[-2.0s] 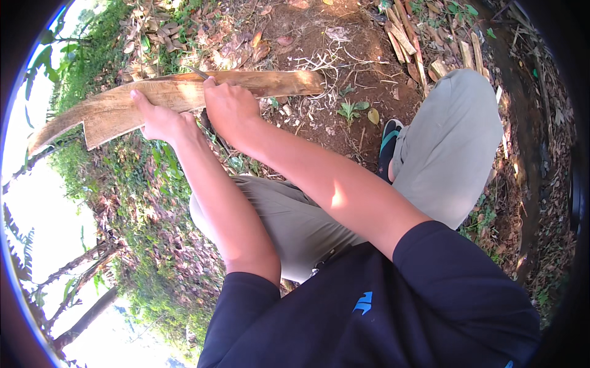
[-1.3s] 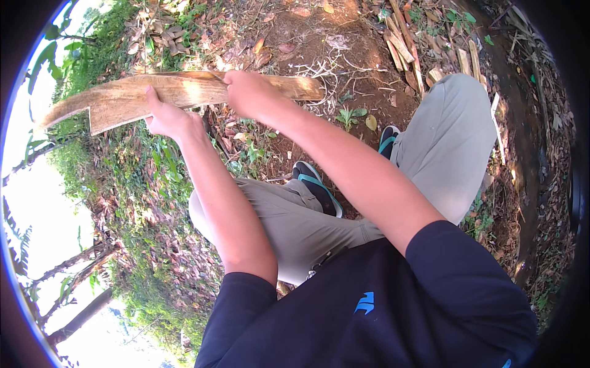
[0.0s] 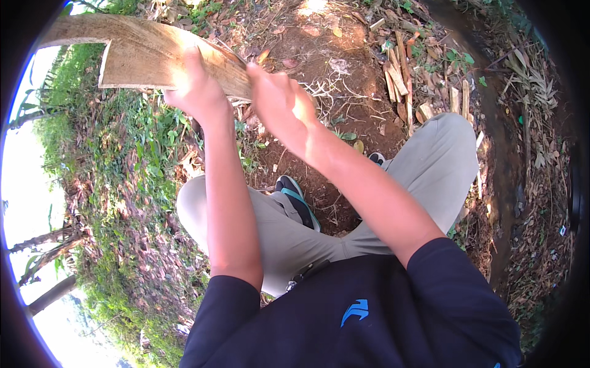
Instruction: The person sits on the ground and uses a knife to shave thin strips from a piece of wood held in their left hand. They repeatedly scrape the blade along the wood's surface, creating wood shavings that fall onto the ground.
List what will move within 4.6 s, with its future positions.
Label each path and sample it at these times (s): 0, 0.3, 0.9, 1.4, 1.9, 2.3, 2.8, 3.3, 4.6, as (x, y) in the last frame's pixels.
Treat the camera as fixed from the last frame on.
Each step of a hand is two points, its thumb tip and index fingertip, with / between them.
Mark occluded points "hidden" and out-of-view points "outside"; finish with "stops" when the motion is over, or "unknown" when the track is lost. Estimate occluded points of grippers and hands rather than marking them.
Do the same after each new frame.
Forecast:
notched wooden plank: (172, 57) (184, 51) (187, 65) (187, 62) (191, 58) (179, 72) (178, 70) (168, 82) (178, 68)
small curved-blade knife: (240, 61) (305, 87) (249, 67) (300, 90) (257, 72) (228, 67) (224, 64) (235, 77) (252, 72)
left hand: (193, 49)/(179, 57) (203, 44)/(189, 50) (164, 46)/(157, 74) (164, 48)/(162, 69) (170, 40)/(166, 65) (153, 57)/(154, 77) (153, 60)/(155, 80) (147, 71)/(151, 83) (150, 57)/(151, 59)
right hand: (279, 94)/(274, 95) (320, 98)/(317, 96) (266, 88)/(264, 88) (303, 101)/(301, 102) (266, 86)/(262, 84) (248, 86)/(244, 86) (250, 90)/(242, 87) (252, 86)/(246, 84) (258, 85)/(256, 92)

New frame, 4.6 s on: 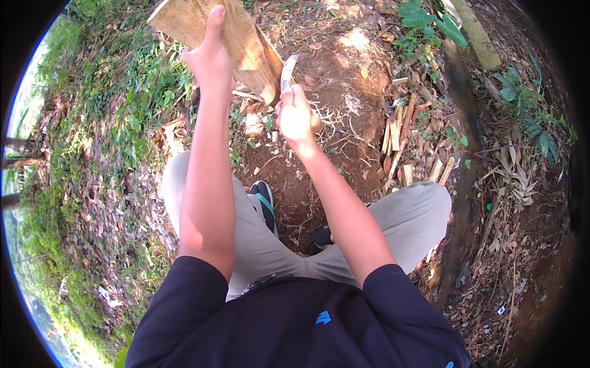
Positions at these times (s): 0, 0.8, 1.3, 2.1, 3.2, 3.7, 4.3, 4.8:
notched wooden plank: (235, 37) (236, 46) (238, 48) (253, 47) (242, 49) (247, 49) (254, 47) (244, 49)
small curved-blade knife: (287, 75) (283, 74) (314, 84) (317, 124) (301, 95) (309, 95) (315, 92) (312, 91)
left hand: (221, 10)/(212, 13) (218, 14)/(211, 14) (220, 13)/(210, 13) (226, 13)/(226, 6) (217, 13)/(216, 7) (221, 12)/(222, 6) (227, 10)/(228, 3) (213, 12)/(221, 6)
right hand: (286, 90)/(281, 95) (285, 82)/(280, 90) (309, 102)/(308, 104) (318, 145)/(320, 133) (309, 127)/(310, 108) (315, 122)/(313, 105) (322, 115)/(319, 102) (320, 118)/(315, 107)

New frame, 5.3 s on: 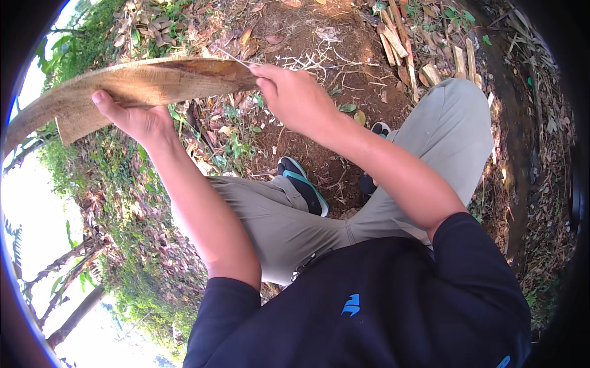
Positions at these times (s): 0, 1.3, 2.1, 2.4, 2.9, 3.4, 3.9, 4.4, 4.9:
notched wooden plank: (152, 83) (150, 86) (151, 82) (147, 84) (150, 84) (157, 70) (163, 74) (166, 75) (168, 72)
small curved-blade knife: (240, 62) (232, 65) (301, 70) (261, 66) (241, 53) (244, 62) (246, 59) (243, 47) (242, 24)
left hand: (96, 97)/(105, 78) (94, 98)/(104, 78) (98, 96)/(110, 72) (102, 98)/(113, 74) (108, 98)/(117, 78) (119, 81)/(121, 70) stops
right hand: (270, 82)/(261, 74) (263, 84)/(254, 74) (317, 79)/(314, 74) (286, 82)/(280, 74) (272, 77)/(265, 68) (276, 77)/(271, 66) (281, 74)/(274, 62) (276, 73)/(267, 58) (272, 70)/(265, 51)

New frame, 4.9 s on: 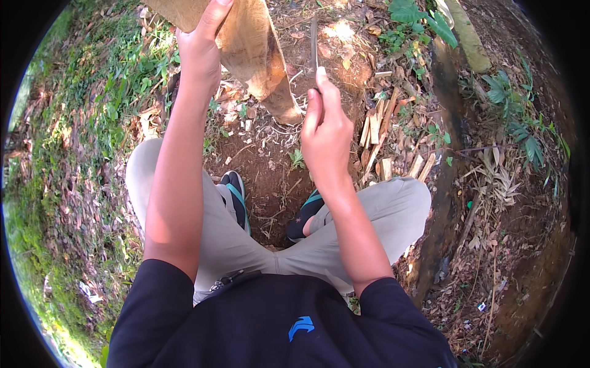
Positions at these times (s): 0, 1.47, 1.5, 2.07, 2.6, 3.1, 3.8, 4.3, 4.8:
notched wooden plank: (242, 37) (228, 31) (229, 32) (238, 37) (239, 39) (241, 43) stops
small curved-blade knife: (315, 53) (294, 92) (295, 89) (310, 78) (317, 68) (317, 67) (294, 101) (294, 100) (306, 79)
right hand: (306, 102)/(310, 84) (301, 111)/(287, 127) (302, 109)/(290, 124) (317, 97)/(311, 114) (312, 94)/(307, 106) (314, 94)/(310, 107) (301, 116)/(292, 130) (305, 111)/(307, 116) (305, 104)/(306, 113)

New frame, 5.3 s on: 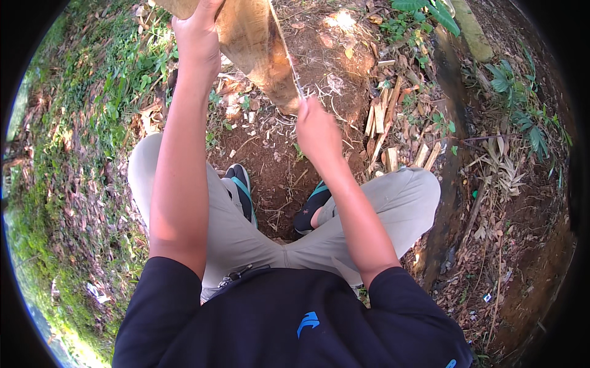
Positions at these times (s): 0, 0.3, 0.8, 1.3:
notched wooden plank: (244, 31) (236, 32) (230, 28) (229, 18)
small curved-blade knife: (298, 85) (309, 67) (310, 61) (298, 93)
right hand: (308, 95)/(310, 103) (311, 88)/(312, 99) (312, 83)/(313, 93) (303, 105)/(304, 115)

